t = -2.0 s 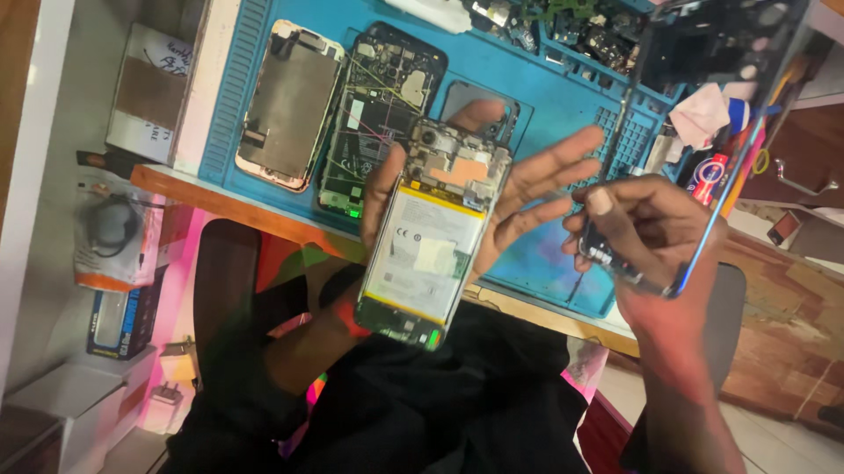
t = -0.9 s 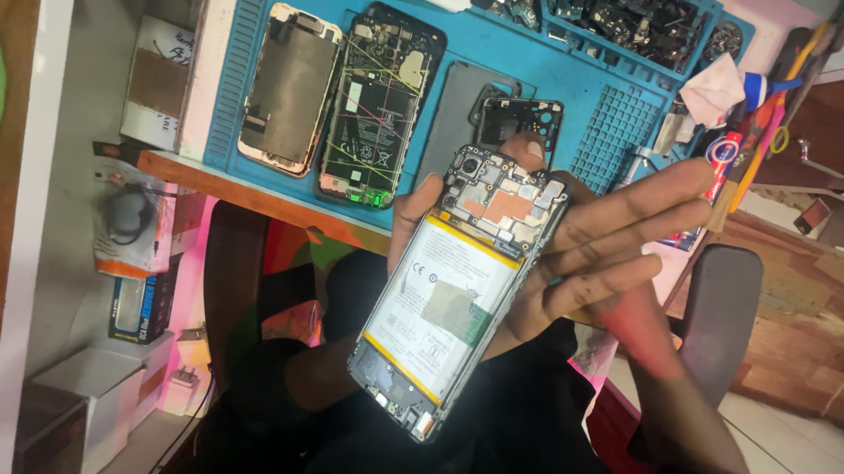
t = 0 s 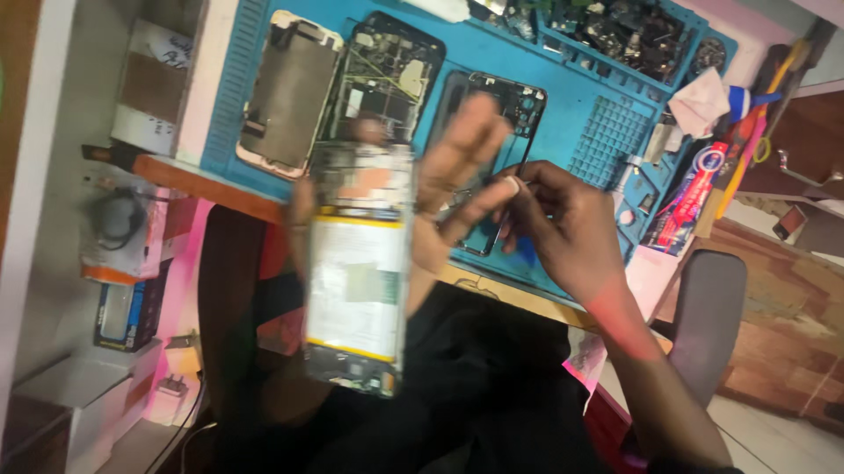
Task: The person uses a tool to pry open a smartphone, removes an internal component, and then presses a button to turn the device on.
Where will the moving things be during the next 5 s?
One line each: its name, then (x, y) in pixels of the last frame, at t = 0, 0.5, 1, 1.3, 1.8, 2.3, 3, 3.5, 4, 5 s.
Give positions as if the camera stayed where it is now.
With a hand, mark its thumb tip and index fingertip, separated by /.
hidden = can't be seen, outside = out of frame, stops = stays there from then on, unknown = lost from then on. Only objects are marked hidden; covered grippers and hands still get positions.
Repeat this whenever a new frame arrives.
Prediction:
opened smartphone with yellow-edged white battery: (359, 267) (448, 291) (465, 299) (468, 297) (469, 278) (467, 260) (479, 201) (487, 200) (475, 205) (462, 220)
hollow black phone mid-frame with blue edge: (496, 166) (480, 149) (469, 157) stops
left hand: (280, 168)/(361, 134) (369, 174)/(458, 160) (408, 180)/(503, 180) (420, 183)/(517, 187) (410, 193)/(515, 197) (408, 203)/(507, 166) (491, 181)/(494, 162) (486, 173)/(505, 160) (474, 170)/(486, 169) (459, 202)/(466, 194)
right hand: (516, 198)/(504, 190) (532, 211)/(510, 184) (576, 219)/(546, 173) (594, 221)/(553, 179) (581, 218)/(553, 199) (549, 219)/(511, 222) (498, 245)/(495, 239) (505, 240)/(500, 232) (493, 244)/(486, 232) (485, 258)/(481, 249)

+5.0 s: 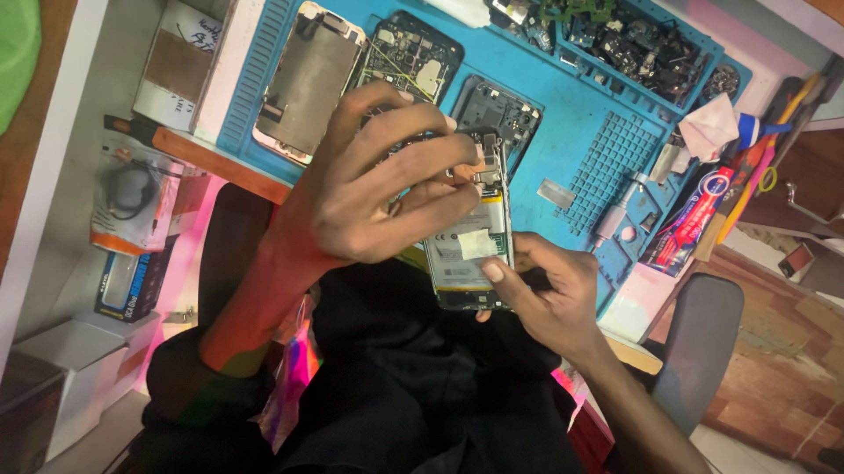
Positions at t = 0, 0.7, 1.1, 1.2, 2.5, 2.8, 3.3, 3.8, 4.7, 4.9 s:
opened smartphone with yellow-edged white battery: (468, 221) (470, 212) (469, 216) (475, 218) (526, 147) (588, 170) (643, 178) (647, 190) (637, 187) (640, 192)
left hand: (467, 203)/(474, 195) (468, 171)/(488, 169) (470, 168)/(477, 166) (469, 167)/(480, 165) (505, 123)/(554, 124) (538, 175)/(522, 128) (522, 232)/(521, 211) (517, 220)/(522, 196) (502, 259)/(522, 244) (505, 259)/(520, 245)
right hand: (489, 260)/(485, 251) (489, 255)/(483, 234) (492, 254)/(482, 238) (497, 252)/(487, 239) (571, 206)/(547, 183) (578, 203)/(578, 166) (611, 195)/(617, 166) (601, 204)/(616, 175) (618, 212)/(616, 182) (622, 221)/(616, 190)

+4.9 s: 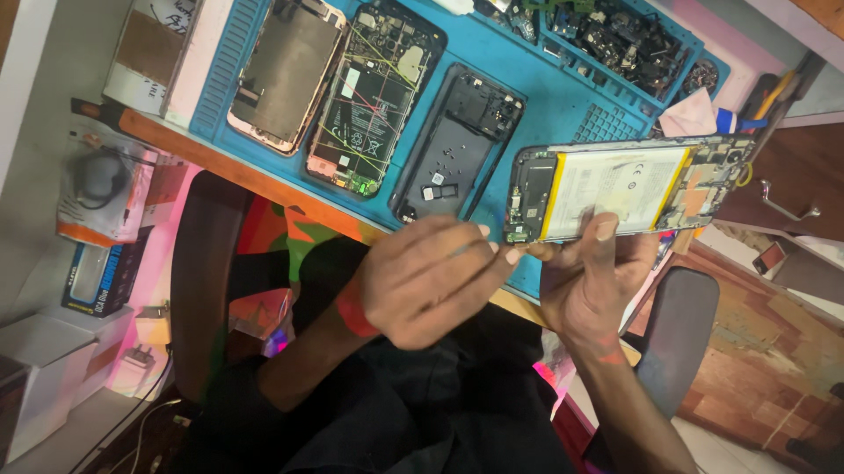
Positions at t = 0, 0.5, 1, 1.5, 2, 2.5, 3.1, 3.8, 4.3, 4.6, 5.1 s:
opened smartphone with yellow-edged white battery: (626, 188) (634, 188) (629, 189) (615, 182) (611, 177) (588, 180) (528, 222) (538, 227) (536, 232) (530, 225) (532, 268)
left hand: (492, 255)/(507, 241) (509, 235)/(509, 184) (511, 235)/(504, 185) (512, 234)/(506, 179) (506, 238)/(498, 192) (494, 246)/(487, 194) (508, 249)/(498, 170) (517, 256)/(509, 177) (518, 260)/(507, 182) (517, 254)/(498, 175) (496, 267)/(505, 184)
right hand: (607, 217)/(602, 186) (603, 220)/(613, 181) (595, 218)/(602, 184) (582, 207)/(587, 172) (587, 202)/(586, 177) (566, 216)/(591, 174) (575, 202)/(554, 167) (580, 202)/(558, 177) (579, 204)/(554, 179) (572, 198)/(548, 173) (551, 211)/(513, 204)

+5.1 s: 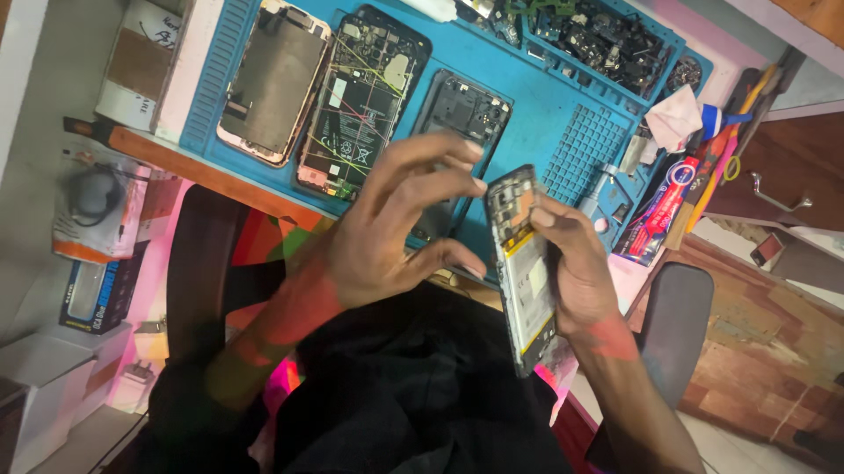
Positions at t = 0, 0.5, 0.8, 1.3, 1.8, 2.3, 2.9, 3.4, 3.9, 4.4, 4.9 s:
opened smartphone with yellow-edged white battery: (525, 270) (515, 305) (517, 312) (514, 245) (517, 253) (519, 232) (533, 243) (540, 246) stops
left hand: (484, 270)/(490, 188) (483, 269)/(495, 242) (482, 282)/(492, 253) (487, 221)/(479, 200) (495, 235)/(483, 205) (509, 223)/(490, 194) (538, 237)/(532, 204) (542, 235)/(546, 209) (550, 239)/(551, 212) (549, 238)/(554, 211) (561, 245)/(556, 212)
right hand: (541, 213)/(504, 207) (507, 239)/(475, 255) (505, 243)/(481, 277) (532, 225)/(474, 205) (528, 234)/(475, 217) (596, 171)/(587, 159) (556, 252)/(552, 231) (567, 254)/(566, 239) (572, 257)/(570, 242) (572, 257)/(575, 248) (577, 255)/(574, 240)

